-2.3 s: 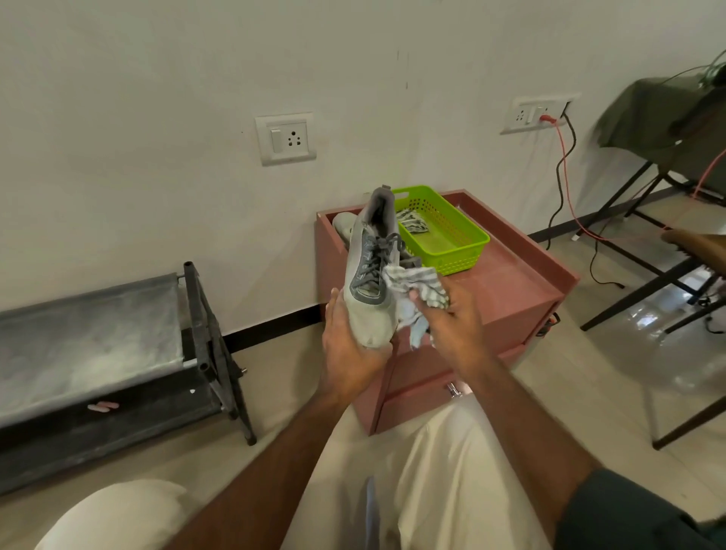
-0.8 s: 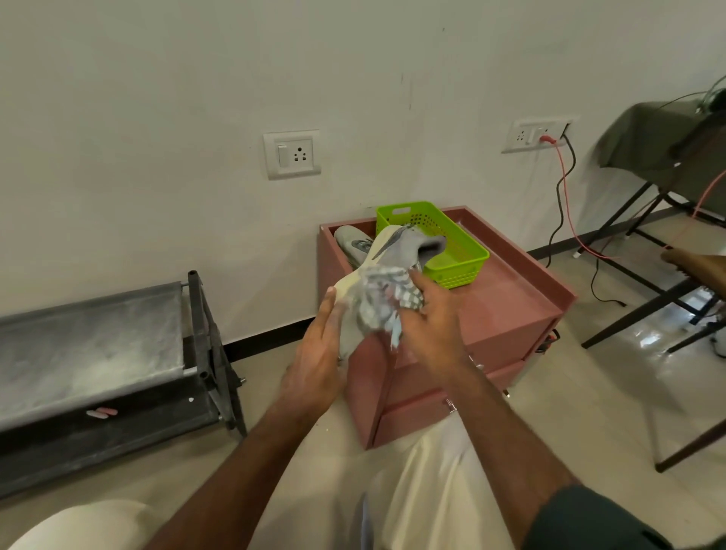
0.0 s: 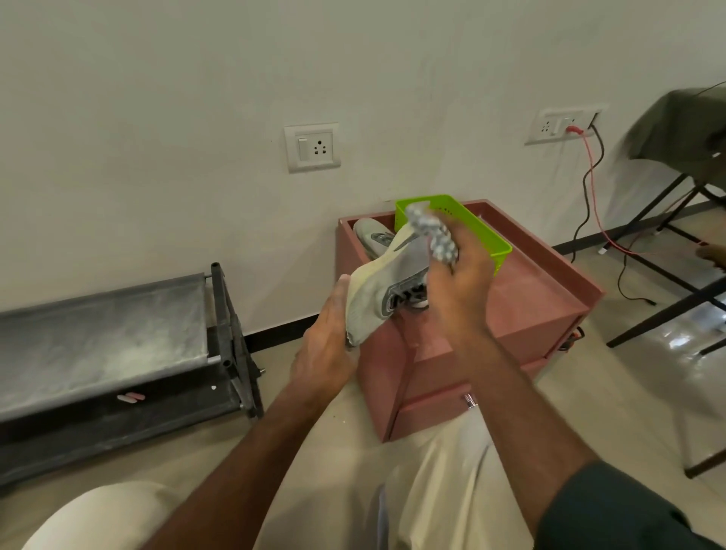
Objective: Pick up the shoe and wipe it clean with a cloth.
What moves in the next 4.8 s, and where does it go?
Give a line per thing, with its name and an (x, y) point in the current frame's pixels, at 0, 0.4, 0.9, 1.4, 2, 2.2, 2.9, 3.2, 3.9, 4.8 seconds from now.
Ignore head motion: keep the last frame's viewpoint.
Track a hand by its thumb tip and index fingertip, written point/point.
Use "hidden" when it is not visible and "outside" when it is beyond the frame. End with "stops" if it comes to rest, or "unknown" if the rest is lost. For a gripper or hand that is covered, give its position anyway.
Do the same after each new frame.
grey sneaker: (388, 278) (402, 260) (383, 271) (379, 269) (408, 282) (407, 284) (404, 322) (432, 304) (428, 302) (435, 302)
striped cloth: (433, 235) (361, 292) (431, 292) (374, 310) (397, 314) (388, 311) (415, 298) (372, 333) (412, 327) (398, 318)
left hand: (362, 337)/(342, 275) (365, 340)/(320, 263) (372, 335)/(341, 282) (356, 339)/(332, 287) (371, 347)/(350, 304) (379, 363)/(344, 299) (384, 355)/(371, 307) (372, 357)/(365, 323) (377, 363)/(364, 323) (379, 346)/(357, 293)
right hand: (433, 252)/(425, 224) (376, 322)/(341, 293) (422, 293)/(422, 267) (372, 319)/(361, 302) (408, 332)/(391, 296) (392, 326)/(383, 297) (419, 320)/(404, 272) (395, 365)/(358, 342) (421, 353)/(405, 335) (421, 352)/(388, 324)

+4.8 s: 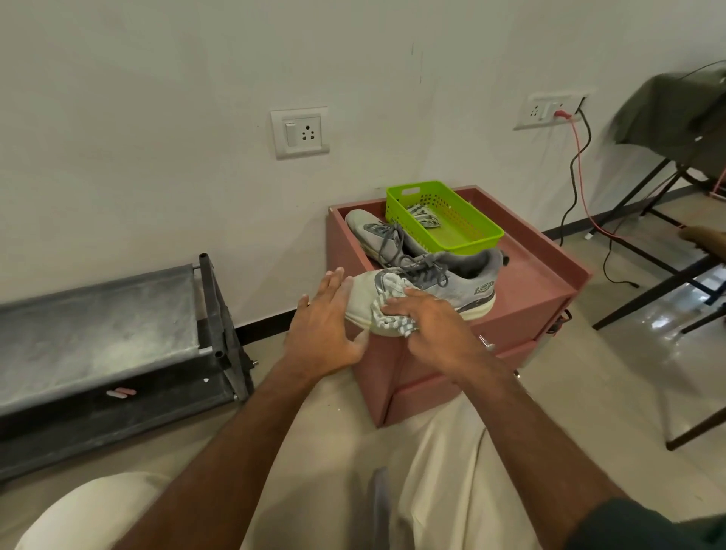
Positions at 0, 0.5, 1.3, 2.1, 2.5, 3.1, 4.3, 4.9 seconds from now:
grey sneaker: (429, 286) (420, 291) (391, 285) (368, 291) (392, 283) (395, 276) (397, 292) (395, 286)
striped cloth: (392, 303) (417, 293) (419, 290) (399, 292) (386, 301) (368, 293) (462, 274) (443, 293)
left hand: (374, 331)/(350, 279) (396, 324)/(357, 271) (373, 302)/(340, 268) (370, 319)/(332, 273) (367, 312)/(333, 277) (340, 276)/(327, 289) (348, 330)/(344, 293) (343, 328)/(338, 294)
right hand: (415, 336)/(382, 309) (420, 310)/(403, 290) (414, 318)/(407, 294) (408, 293)/(400, 278) (382, 310)/(369, 293) (375, 315)/(358, 279) (456, 301)/(447, 264) (439, 320)/(440, 273)

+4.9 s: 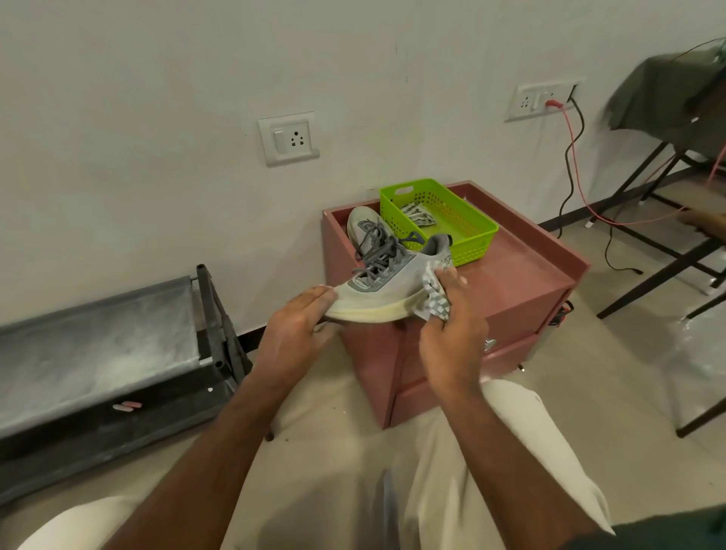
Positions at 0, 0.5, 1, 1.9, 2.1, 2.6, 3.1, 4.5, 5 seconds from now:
grey sneaker: (389, 288) (379, 291) (395, 294) (377, 298) (377, 295) (377, 287) (350, 289) (378, 295) (378, 295)
striped cloth: (436, 293) (409, 296) (372, 322) (425, 290) (416, 286) (498, 256) (385, 290) (443, 285) (411, 312)
left hand: (339, 332)/(332, 299) (330, 335)/(325, 308) (326, 335)/(327, 313) (298, 329)/(305, 299) (301, 321)/(312, 281) (356, 314)/(358, 286) (352, 327)/(353, 303) (346, 327)/(350, 301) (386, 333)/(362, 287)
right hand: (434, 320)/(432, 272) (411, 298)/(400, 273) (382, 337)/(358, 323) (432, 300)/(417, 274) (430, 304)/(409, 280) (501, 267)/(505, 246) (386, 318)/(360, 289) (447, 288)/(429, 276) (409, 304)/(398, 294)

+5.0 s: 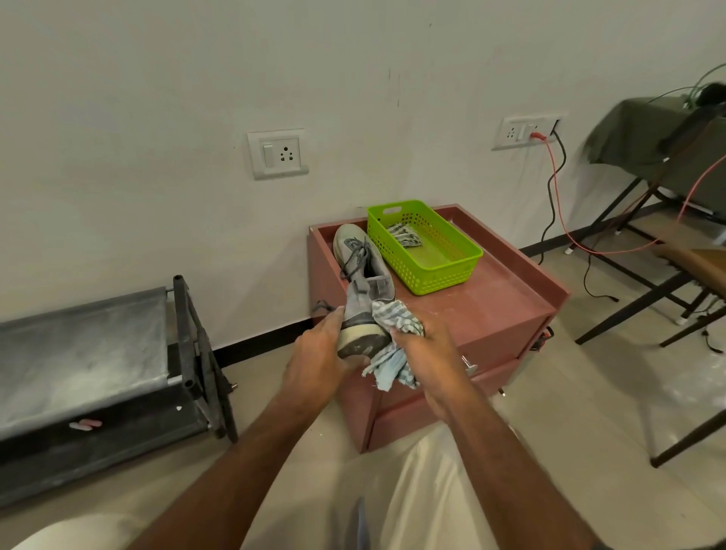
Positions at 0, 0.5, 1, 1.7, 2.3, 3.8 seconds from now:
grey sneaker: (361, 318) (356, 331) (343, 332) (363, 304) (362, 318) (334, 309)
striped cloth: (394, 338) (423, 316) (369, 312) (397, 328) (423, 332) (416, 304)
left hand: (367, 357)/(345, 308) (355, 373)/(342, 323) (352, 372)/(333, 321) (366, 353)/(356, 302) (336, 349)/(342, 301) (327, 338)/(340, 317)
right hand: (391, 329)/(381, 318) (429, 319)/(415, 304) (371, 321)/(355, 300) (393, 313)/(385, 306) (396, 325)/(402, 311) (414, 335)/(403, 298)

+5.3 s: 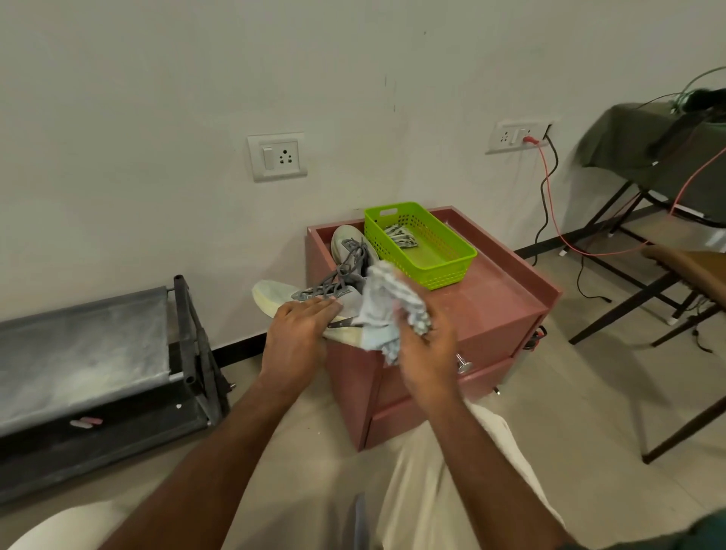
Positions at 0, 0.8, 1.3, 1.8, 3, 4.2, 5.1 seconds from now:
grey sneaker: (335, 304) (349, 312) (331, 302) (343, 313) (341, 290) (305, 289) (41, 354)
grey sneaker: (353, 249) (353, 249) (353, 249) (353, 249) hidden (356, 255) (105, 318)
striped cloth: (390, 306) (397, 311) (404, 316) (447, 300) (425, 319) stops
left hand: (319, 338)/(334, 314) (318, 346)/(335, 311) (326, 337)/(338, 314) (305, 343)/(324, 308) (313, 307)/(315, 275) (298, 293)/(296, 286) outside
right hand: (393, 315)/(396, 281) (400, 336)/(393, 292) (380, 343)/(370, 308) (453, 288)/(460, 285) (359, 282)/(362, 272) (374, 275)/(380, 266) (102, 342)/(112, 328)

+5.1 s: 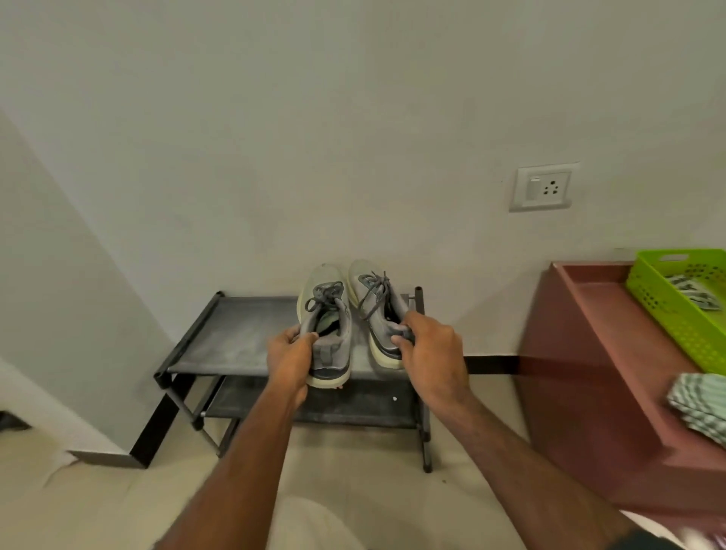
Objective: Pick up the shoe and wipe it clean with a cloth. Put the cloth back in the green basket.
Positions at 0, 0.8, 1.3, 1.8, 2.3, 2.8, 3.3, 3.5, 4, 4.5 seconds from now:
striped cloth: (701, 405) (701, 405) (701, 405) (701, 405) (675, 397) (699, 345) (717, 313) outside stops
green plastic basket: (686, 304) (686, 304) (686, 304) (686, 304) (686, 304) (686, 304) (686, 304) (686, 304) (683, 318) (610, 313)
left hand: (316, 338)/(321, 331) (309, 334)/(319, 336) (311, 326)/(320, 332) (405, 312)/(401, 307) (671, 349)/(658, 360) (645, 334)/(634, 344) (677, 329)/(673, 337) (688, 328)/(688, 334) (677, 334)/(672, 319) (603, 334)/(596, 317)
right hand: (391, 335)/(399, 326) (374, 353)/(374, 346) (364, 350)/(370, 340) (446, 361)/(440, 345) (717, 432)/(720, 403) outside (724, 332)/(723, 309) outside outside outside

